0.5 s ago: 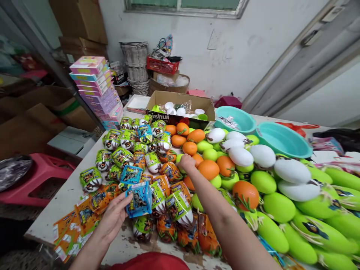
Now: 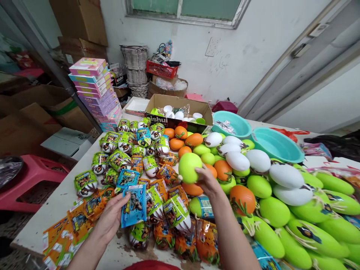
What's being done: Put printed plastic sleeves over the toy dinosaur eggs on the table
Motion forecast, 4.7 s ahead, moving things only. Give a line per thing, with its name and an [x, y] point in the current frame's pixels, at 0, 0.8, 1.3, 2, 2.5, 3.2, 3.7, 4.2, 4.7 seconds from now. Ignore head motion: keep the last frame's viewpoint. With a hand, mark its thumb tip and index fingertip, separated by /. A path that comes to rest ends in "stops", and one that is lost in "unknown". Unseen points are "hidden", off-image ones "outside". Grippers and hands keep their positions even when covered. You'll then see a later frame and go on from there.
blue printed sleeve: [134, 205] [151, 216] [141, 234] [150, 231] [154, 225] [157, 252] [157, 250] [155, 256] [148, 236]
green dinosaur egg: [190, 167] [173, 252] outside [151, 261] [156, 257] outside [156, 269] [154, 264] [146, 246]
left hand: [133, 194]/[132, 191] [150, 206]/[157, 201] [146, 219]/[146, 225] [160, 225]/[155, 233] [153, 248]/[158, 228] outside/[159, 251] outside/[160, 239] outside/[154, 250] [135, 254]/[147, 239]
right hand: [194, 166]/[192, 162] [184, 220]/[163, 229] [163, 259]/[152, 244] outside/[151, 225] outside/[163, 220] outside/[154, 260] outside/[157, 246] outside/[155, 256] [147, 265]/[145, 237]

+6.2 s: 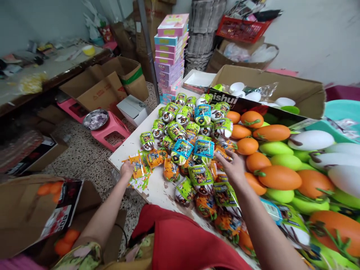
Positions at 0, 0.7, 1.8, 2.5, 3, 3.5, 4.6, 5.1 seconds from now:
orange printed sleeve: [137, 166] [133, 166] [170, 193] [199, 197] [196, 186] [197, 179] [220, 204] [220, 206]
orange dinosaur egg: [279, 178] [279, 178] [279, 178] [279, 178] [286, 176] [288, 210] [225, 227] [221, 236]
left hand: [135, 163]/[132, 163] [131, 163]/[129, 162] [167, 182]/[166, 188] [213, 195]/[213, 189] [206, 187]/[203, 179] [210, 177]/[208, 171] [278, 232]/[260, 222] [244, 241]/[234, 223]
right hand: [216, 152]/[224, 149] [206, 205]/[208, 194] [176, 197]/[177, 202] [231, 220]/[229, 223] [288, 164]/[314, 181] [344, 230]/[301, 207] [260, 260]/[237, 215] outside/[237, 224]

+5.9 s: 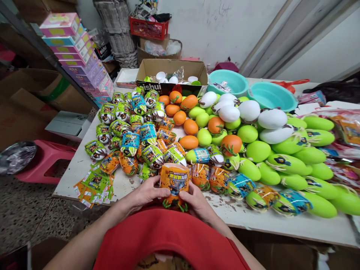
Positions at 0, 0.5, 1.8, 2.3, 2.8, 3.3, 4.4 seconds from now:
orange printed sleeve: [174, 180] [175, 185] [142, 119] stops
orange dinosaur egg: [174, 189] [175, 187] [141, 120] stops
stack of green and orange sleeves: [94, 186] [94, 186] [94, 186] [92, 189] [95, 187] [96, 190] [125, 221]
left hand: [171, 192]/[175, 180] [170, 199]/[171, 181] [113, 124]/[111, 120] [82, 186]/[76, 189] [97, 176]/[94, 180] [97, 179]/[100, 180] [121, 218]/[126, 212]
right hand: [181, 192]/[175, 177] [178, 202]/[174, 184] [191, 170]/[191, 167] [141, 194]/[143, 188] unknown

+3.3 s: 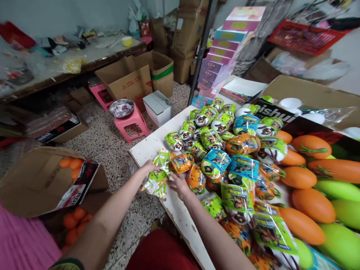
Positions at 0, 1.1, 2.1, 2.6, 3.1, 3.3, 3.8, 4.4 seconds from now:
stack of green and orange sleeves: [157, 175] [178, 242] outside outside outside stops
left hand: [161, 164]/[161, 166] [177, 236]/[177, 227] outside/[237, 265] [230, 263]/[234, 251] [220, 251]/[217, 248] [223, 256]/[219, 251] [217, 251]/[215, 245] [218, 251]/[214, 252]
right hand: [170, 172]/[171, 173] outside/[209, 267] outside outside outside outside outside outside

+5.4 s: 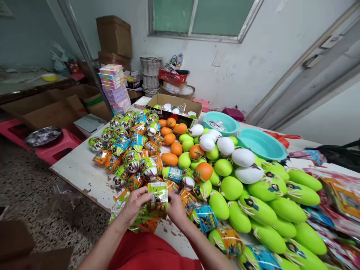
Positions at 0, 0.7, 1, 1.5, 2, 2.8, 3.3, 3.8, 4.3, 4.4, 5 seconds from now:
green printed sleeve: [158, 197] [134, 200] [130, 200] [148, 184] [147, 193] [150, 193] [142, 173] [135, 189] [145, 188] stops
orange dinosaur egg: [169, 159] [167, 158] [167, 157] [170, 175] [162, 209] [159, 210] [169, 188] [197, 159] [218, 185] [220, 187] [222, 190]
left hand: [153, 194]/[154, 197] [129, 196]/[126, 192] [126, 197]/[125, 195] [142, 178]/[141, 176] [151, 185]/[153, 185] [155, 184]/[153, 190] [141, 169]/[141, 167] [128, 183]/[130, 183] [139, 179]/[141, 179] [138, 180]/[139, 179] [136, 184]/[135, 181]

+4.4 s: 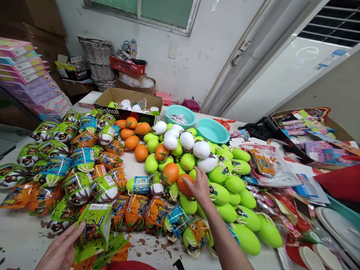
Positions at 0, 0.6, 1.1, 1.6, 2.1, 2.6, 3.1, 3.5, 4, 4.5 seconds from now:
green printed sleeve: [94, 228] [90, 231] [91, 225] [79, 241] outside outside outside outside [127, 178] [124, 171]
white dinosaur egg: [170, 141] [172, 139] [168, 169] [120, 253] outside outside outside outside [130, 180] [127, 172]
left hand: [79, 224]/[82, 221] [78, 231]/[75, 227] [83, 217]/[79, 211] [87, 221]/[94, 213] [98, 237]/[102, 243] outside/[107, 243] outside/[116, 258] outside/[114, 261] [64, 247]/[76, 234] [80, 244]/[74, 245]
right hand: [184, 177]/[192, 165] [171, 149]/[166, 139] [177, 166]/[170, 159] [124, 250]/[116, 235] outside/[97, 244] [112, 260]/[102, 247] outside/[110, 260] outside/[113, 257] [128, 184]/[133, 183] [127, 170]/[134, 165]

